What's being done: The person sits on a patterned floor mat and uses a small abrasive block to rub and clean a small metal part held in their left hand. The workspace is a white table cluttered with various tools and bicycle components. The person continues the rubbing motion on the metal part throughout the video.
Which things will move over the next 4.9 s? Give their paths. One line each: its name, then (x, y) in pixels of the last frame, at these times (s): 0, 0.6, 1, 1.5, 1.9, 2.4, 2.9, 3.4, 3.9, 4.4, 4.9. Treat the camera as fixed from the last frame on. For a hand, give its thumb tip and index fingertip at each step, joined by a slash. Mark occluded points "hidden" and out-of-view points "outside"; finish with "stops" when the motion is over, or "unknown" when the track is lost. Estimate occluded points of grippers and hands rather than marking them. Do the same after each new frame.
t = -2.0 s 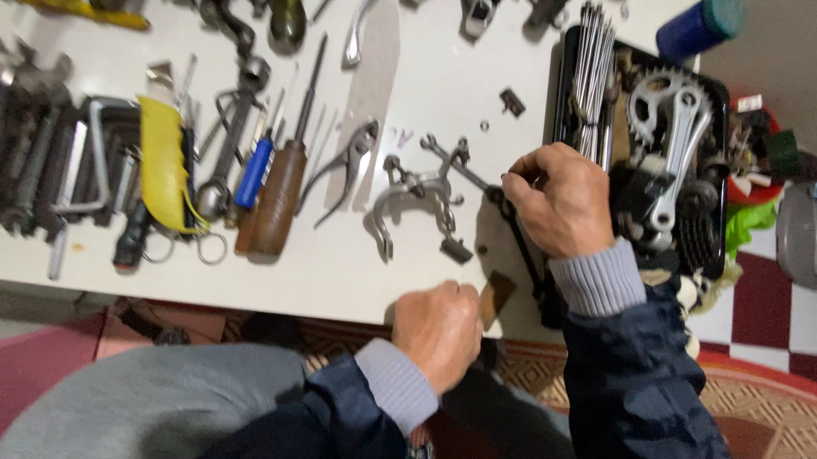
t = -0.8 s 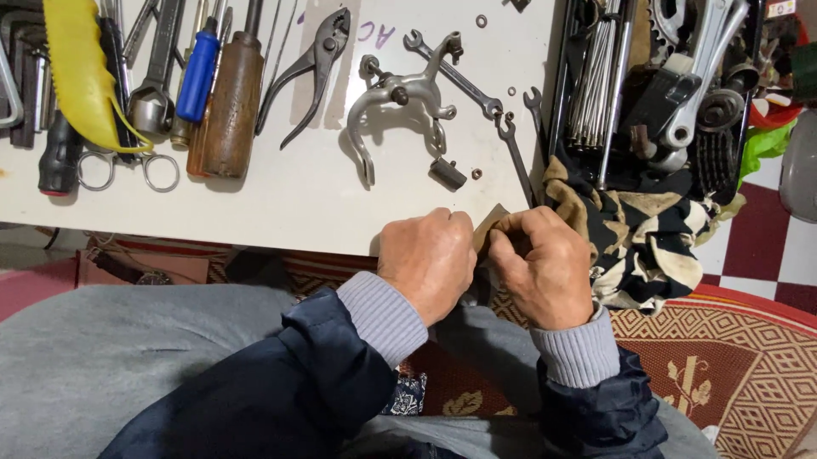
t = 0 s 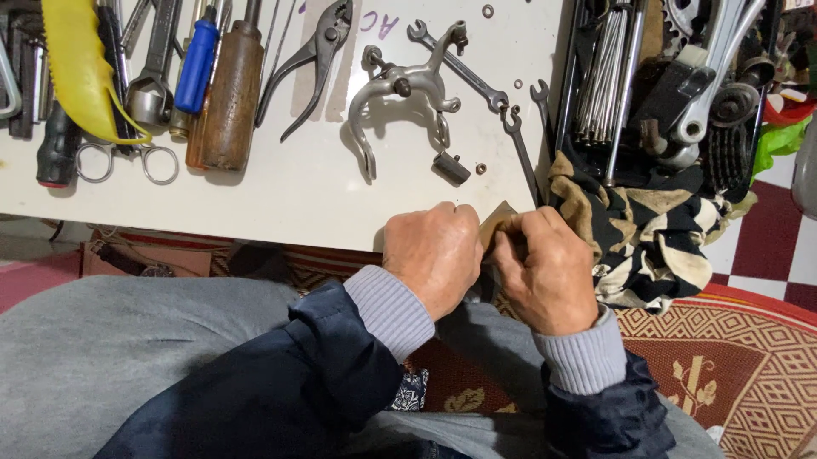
right hand: (502, 234)/(505, 230) (497, 228)/(496, 223) (498, 235)/(502, 220) (503, 226)/(514, 209) (495, 231)/(503, 215) (502, 217)/(512, 200) (503, 226)/(508, 218) stops

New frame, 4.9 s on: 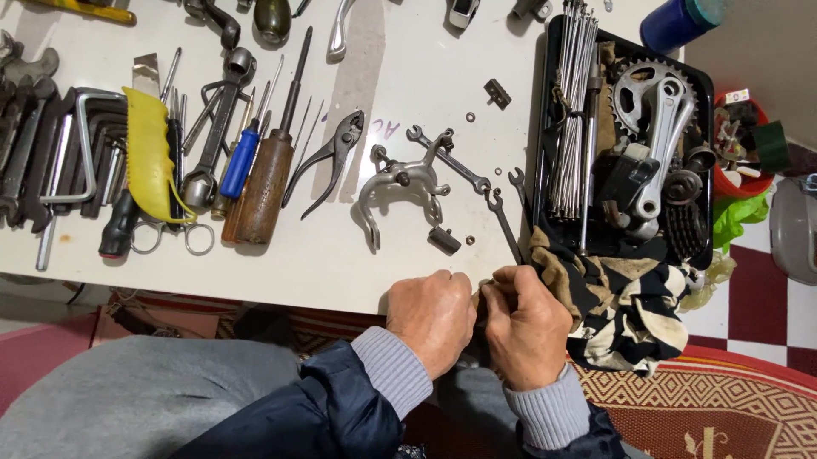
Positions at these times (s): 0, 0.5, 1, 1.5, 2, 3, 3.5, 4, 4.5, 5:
right hand: (490, 286)/(499, 281) (498, 303)/(493, 298) (492, 293)/(495, 285) (496, 297)/(490, 292) (494, 301)/(490, 296) (496, 301)/(494, 291) (498, 298)/(503, 285) (494, 296)/(497, 283) (499, 311)/(494, 293) (499, 296)/(505, 272)

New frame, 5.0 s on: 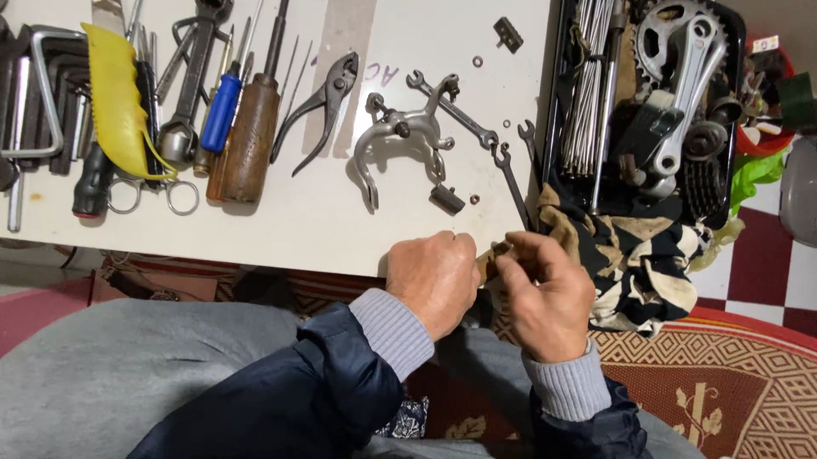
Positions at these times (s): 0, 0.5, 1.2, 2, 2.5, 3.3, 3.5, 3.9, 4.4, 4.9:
small metal washer: (502, 247) (522, 262) hidden hidden hidden hidden hidden hidden hidden hidden
right hand: (504, 257)/(511, 232) (526, 270)/(525, 243) (494, 268)/(489, 260) (494, 259)/(507, 257) (508, 250)/(522, 250) (505, 258)/(520, 256) (483, 267)/(499, 266) (498, 249)/(512, 251) (484, 251)/(505, 252) (488, 257)/(511, 259)

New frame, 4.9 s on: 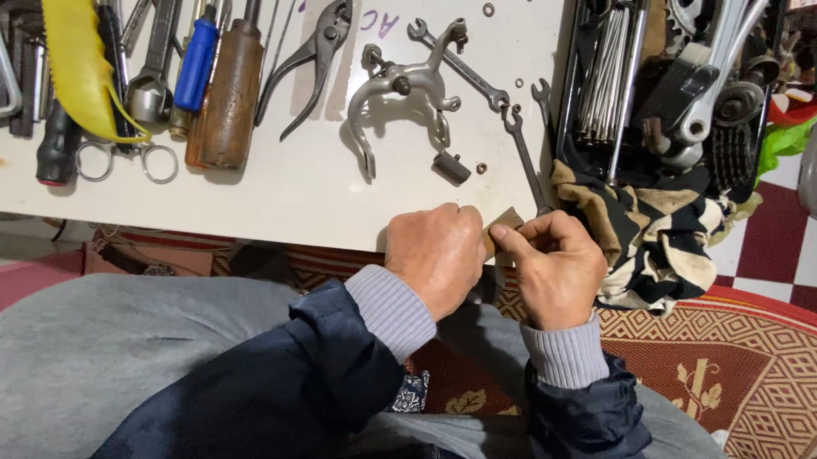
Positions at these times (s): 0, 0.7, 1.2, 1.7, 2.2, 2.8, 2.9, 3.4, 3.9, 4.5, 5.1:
small metal washer: hidden (498, 228) (498, 228) (498, 228) hidden hidden hidden hidden hidden hidden (612, 254)
brown abrasive strip: (498, 228) (499, 233) (499, 225) (507, 227) (518, 225) (517, 227) (520, 225) hidden hidden hidden hidden
black and cream patterned rag: (636, 235) (636, 235) (636, 235) (636, 235) (636, 235) (645, 229) (646, 229) (644, 228) (659, 235) (663, 235) (670, 241)
left hand: (473, 236)/(461, 241) (476, 238)/(460, 244) (477, 235)/(461, 239) (481, 231)/(467, 228) (499, 227)/(503, 218) (502, 230)/(493, 232) (506, 226)/(493, 227) (578, 236)/(567, 227) (615, 244)/(612, 221) (603, 240)/(591, 214) (608, 255)/(598, 232)
right hand: (493, 230)/(518, 233) (521, 218)/(530, 211) (497, 227)/(508, 221) (554, 232)/(561, 220) (594, 226)/(638, 213) (622, 229)/(637, 248) (625, 231)/(634, 255) (646, 243)/(653, 236) (622, 257)/(627, 242) (622, 255)/(629, 242) (616, 258)/(621, 253)

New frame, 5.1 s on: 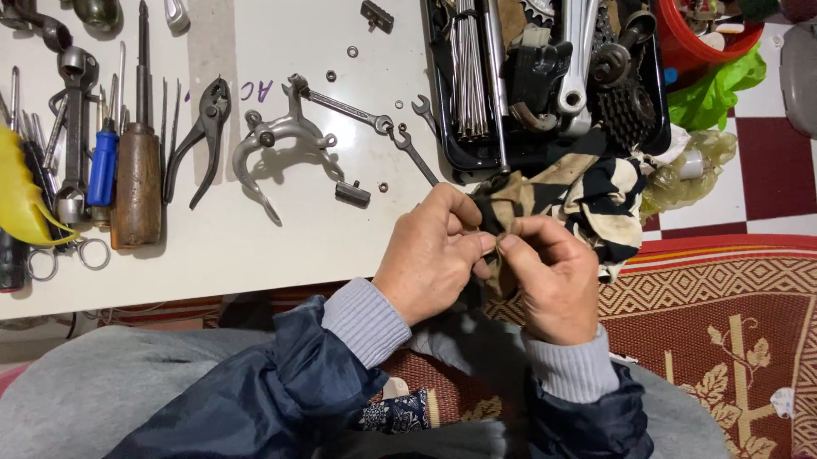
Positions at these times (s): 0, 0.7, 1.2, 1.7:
left hand: (487, 240)/(479, 221) (494, 228)/(482, 204) (495, 223)/(496, 204) (496, 229)/(493, 231)
right hand: (498, 241)/(502, 235) (511, 234)/(517, 211) (508, 236)/(520, 216) (505, 239)/(519, 220)

